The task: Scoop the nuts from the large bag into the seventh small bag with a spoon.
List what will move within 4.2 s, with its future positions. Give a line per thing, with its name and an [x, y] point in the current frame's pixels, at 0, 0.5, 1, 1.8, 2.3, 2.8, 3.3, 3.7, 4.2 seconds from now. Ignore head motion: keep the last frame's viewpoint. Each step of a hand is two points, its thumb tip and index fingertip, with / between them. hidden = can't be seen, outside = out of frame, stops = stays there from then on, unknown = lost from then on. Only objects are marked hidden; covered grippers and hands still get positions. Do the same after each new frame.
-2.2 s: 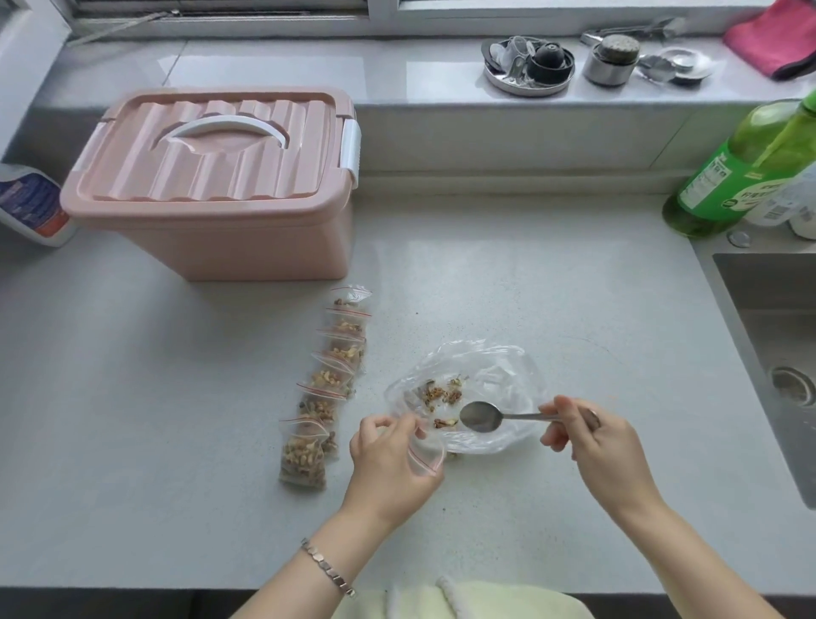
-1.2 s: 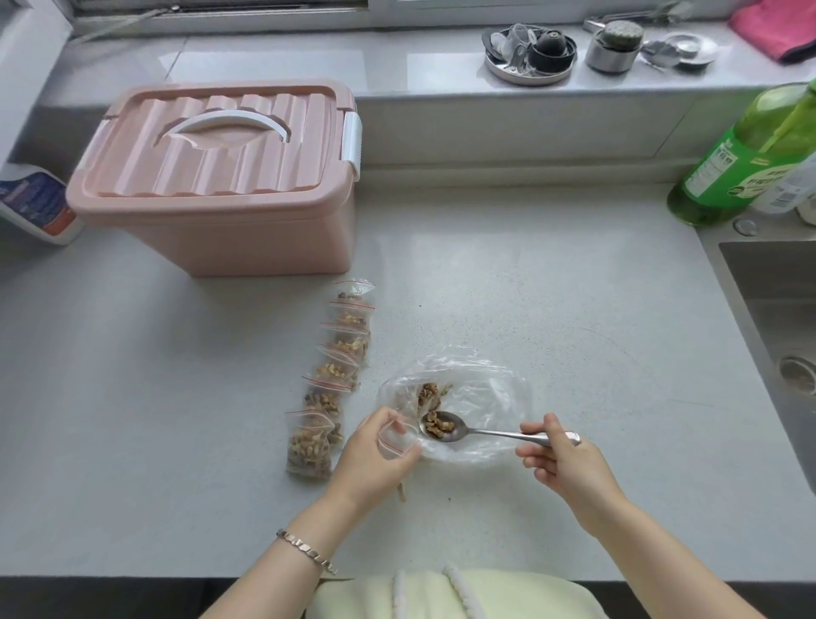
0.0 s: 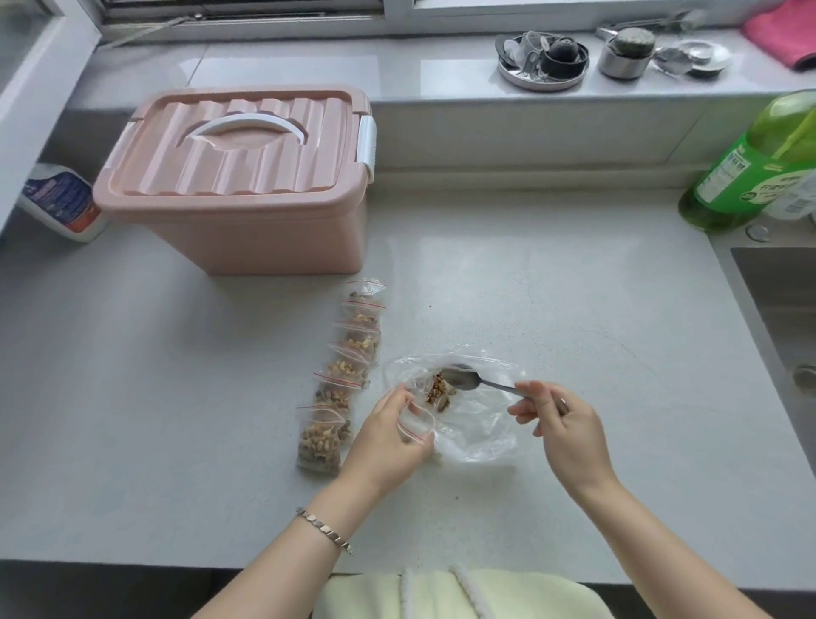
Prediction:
metal spoon: [501, 387] [488, 425] [523, 412] [490, 407] [504, 424] [495, 434] [519, 420] [527, 396] [473, 406]
large clear plastic bag: [462, 406] [472, 407] [472, 413] [470, 417] [474, 420] [474, 417] [467, 412] stops
left hand: [435, 427]/[427, 409] [436, 437]/[426, 425] [424, 429]/[416, 415] [427, 429]/[416, 413] [436, 444]/[427, 430] [443, 442]/[434, 424] [426, 421]/[416, 409] [421, 426]/[409, 412] [420, 430]/[411, 416]
right hand: [530, 381]/[511, 389] [518, 408]/[496, 421] [582, 389]/[550, 407] [525, 403]/[496, 414] [544, 418]/[522, 427] [532, 428]/[507, 436] [570, 415]/[540, 425] [590, 355]/[552, 386] [504, 384]/[481, 408]

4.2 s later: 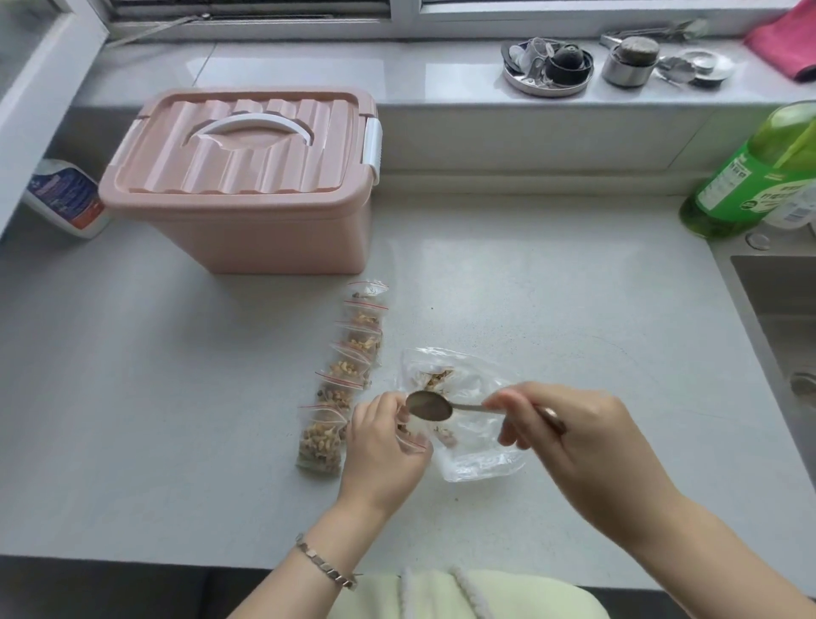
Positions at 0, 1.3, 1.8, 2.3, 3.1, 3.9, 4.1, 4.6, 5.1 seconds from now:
metal spoon: [477, 408] [507, 444] [518, 427] [533, 413] [534, 388] [484, 388] [484, 395] [516, 400] [527, 380]
large clear plastic bag: [464, 415] [472, 394] [476, 408] [476, 408] [476, 408] [458, 394] [458, 396] [462, 389] [463, 397]
small zip bag of nuts: [413, 437] [411, 432] [399, 426] [414, 439] [427, 412] [414, 402] [412, 402] [416, 395] [406, 425]
left hand: [422, 431]/[413, 418] [439, 434]/[417, 431] [423, 425]/[403, 417] [435, 429]/[414, 427] [442, 410]/[429, 392] [435, 405]/[421, 396] [435, 409]/[421, 399] [431, 396]/[421, 387] [428, 421]/[414, 405]
right hand: [509, 387]/[485, 410] [544, 437]/[513, 447] [576, 425]/[541, 432] [605, 372]/[559, 406] [583, 371]/[547, 391] [516, 375]/[494, 388] [516, 378]/[492, 391] [569, 386]/[537, 401] [600, 342]/[556, 372]

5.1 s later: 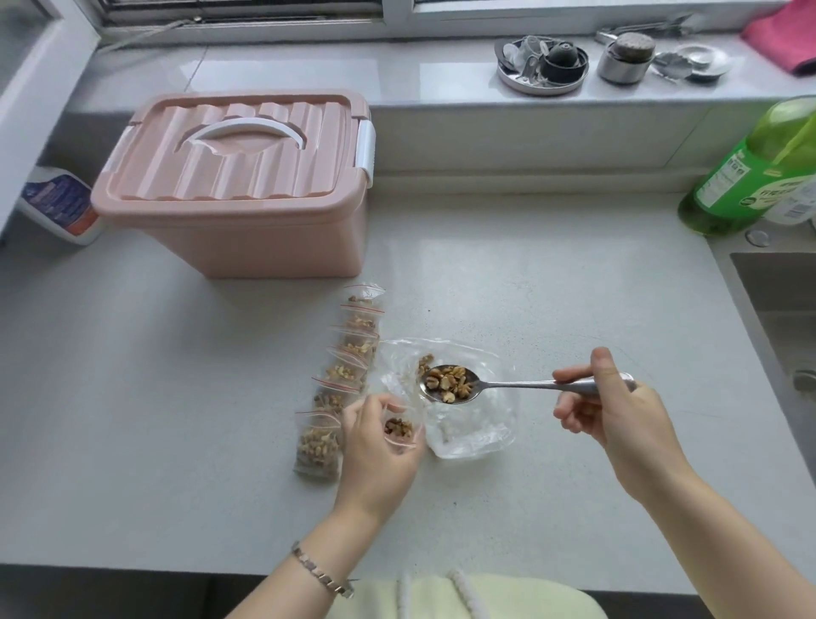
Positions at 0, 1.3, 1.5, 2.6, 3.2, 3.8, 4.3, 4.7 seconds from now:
metal spoon: [523, 384] [491, 364] [477, 364] [513, 398] [457, 405] [563, 383] [583, 488] [604, 484]
large clear plastic bag: [459, 401] [447, 389] [445, 387] [455, 385] [451, 386] [451, 386] [444, 391] [450, 349]
small zip bag of nuts: [402, 430] [406, 403] [403, 398] [408, 404] [409, 416] [391, 416] [403, 415] [402, 411]
left hand: [424, 426]/[410, 411] [426, 405]/[410, 396] [422, 401]/[407, 389] [424, 405]/[411, 395] [429, 418]/[416, 380] [418, 416]/[398, 391] [429, 417]/[409, 410] [429, 406]/[407, 400]
right hand: [595, 345]/[551, 376] [521, 362]/[501, 369] [503, 359]/[484, 367] [570, 382]/[536, 397] [487, 395]/[466, 415] [588, 294]/[577, 365] [488, 410]/[500, 410] [521, 359]/[540, 349]

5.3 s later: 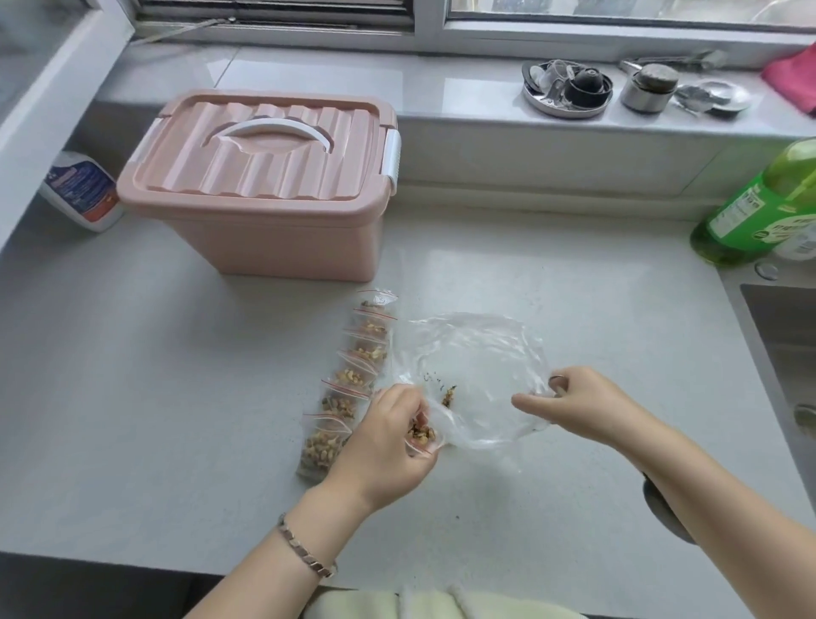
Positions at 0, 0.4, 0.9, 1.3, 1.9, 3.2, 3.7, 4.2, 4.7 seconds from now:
metal spoon: [660, 502] [593, 441] [540, 392] [556, 396] [587, 403] [549, 426] [536, 428] [543, 423] [522, 432]
large clear plastic bag: [472, 380] [478, 398] [467, 400] [507, 377] [499, 399] [503, 409] [503, 409] [503, 409] [484, 412]
small zip bag of nuts: [422, 435] [413, 441] [411, 439] [429, 417] [421, 416] [391, 448] [362, 453] stops
left hand: [438, 435]/[424, 423] [429, 442]/[415, 430] [423, 440]/[411, 432] [442, 418]/[428, 407] [441, 419]/[423, 411] [410, 440]/[385, 432] [379, 431]/[340, 433] [490, 428]/[406, 400] [454, 427]/[448, 421]
right hand: [515, 399]/[565, 392] [464, 365]/[472, 321] [448, 367]/[466, 360] [516, 325]/[517, 332] [488, 348]/[506, 343] [600, 421]/[568, 432] [578, 423]/[553, 432] [587, 430]/[559, 430] [560, 443]/[541, 441]

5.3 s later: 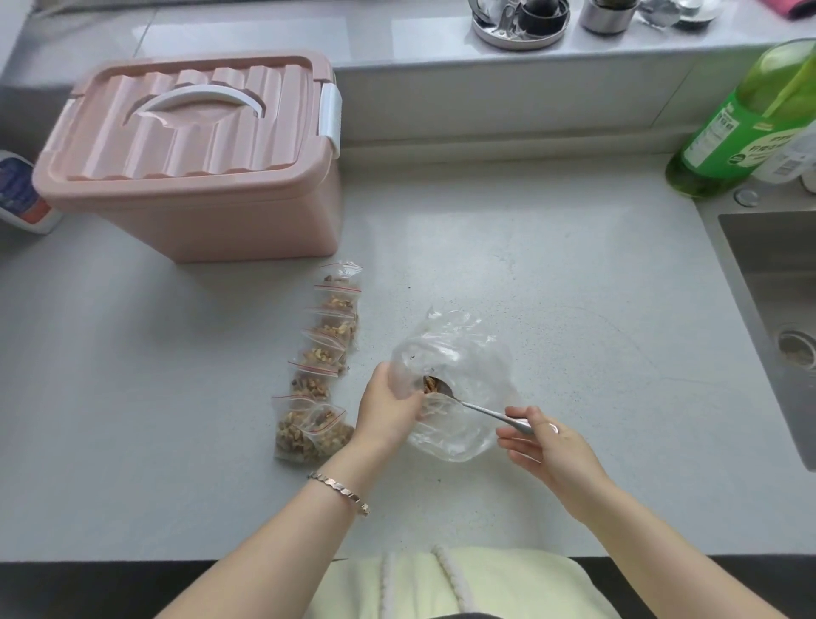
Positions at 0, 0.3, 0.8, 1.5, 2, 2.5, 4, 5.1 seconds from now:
metal spoon: [485, 410] [496, 385] [492, 415] [485, 410] [490, 401] [509, 378] [475, 392] [398, 397]
large clear plastic bag: [454, 385] [453, 391] [442, 404] [440, 399] [449, 385] [451, 367] [435, 346] [435, 346]
small zip bag of nuts: [329, 431] [329, 431] [329, 431] [329, 431] [329, 431] [329, 431] [368, 421] [376, 426]
left hand: [422, 391]/[415, 372] [431, 413]/[408, 392] [429, 409]/[397, 407] [410, 409]/[414, 397] [422, 387]/[409, 361] [402, 369]/[403, 350] [375, 432]/[374, 400] [406, 426]/[379, 409]
right hand: [526, 406]/[503, 414] [548, 376]/[522, 386] [535, 401]/[513, 412] [528, 404]/[506, 410] [533, 397]/[509, 404] [562, 375]/[534, 384] [549, 340]/[516, 374] [454, 324]/[440, 368]

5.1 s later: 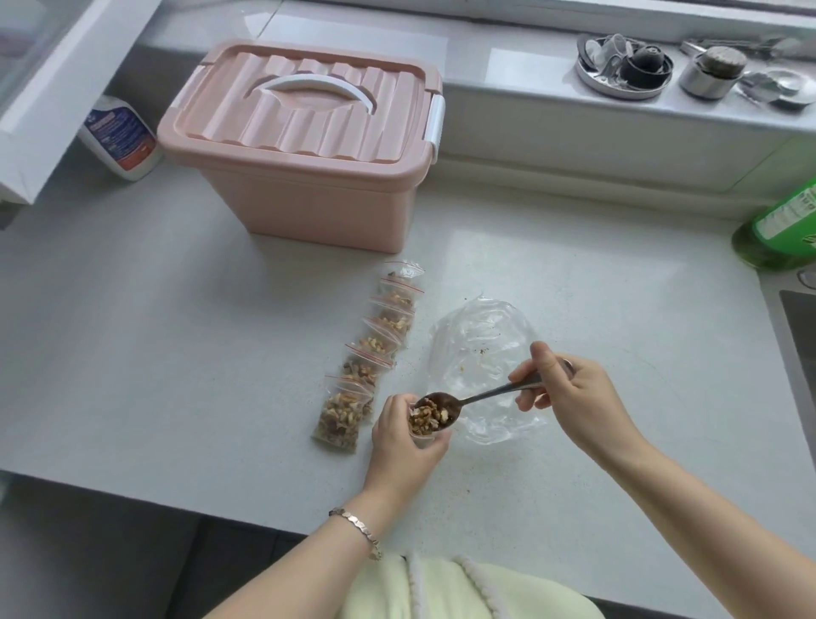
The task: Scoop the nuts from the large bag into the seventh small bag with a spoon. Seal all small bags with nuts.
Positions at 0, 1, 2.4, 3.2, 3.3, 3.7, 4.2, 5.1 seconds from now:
metal spoon: [491, 393] [457, 418] [538, 390] stops
small zip bag of nuts: [427, 422] [425, 429] [423, 430] [466, 474] [467, 467] [467, 447] [471, 454] [488, 450]
left hand: [449, 430]/[426, 408] [451, 428]/[428, 409] [419, 434]/[437, 424] [467, 450]/[473, 419] [475, 452]/[482, 435] [480, 401]/[488, 408] [480, 404]/[485, 410] [499, 410]/[508, 408]
right hand: [533, 339]/[509, 378] [483, 405]/[482, 424] [429, 439]/[426, 422] [472, 453]/[466, 450] [475, 448]/[469, 446] [487, 423]/[486, 401] [488, 411]/[484, 414] [496, 415]/[495, 416]

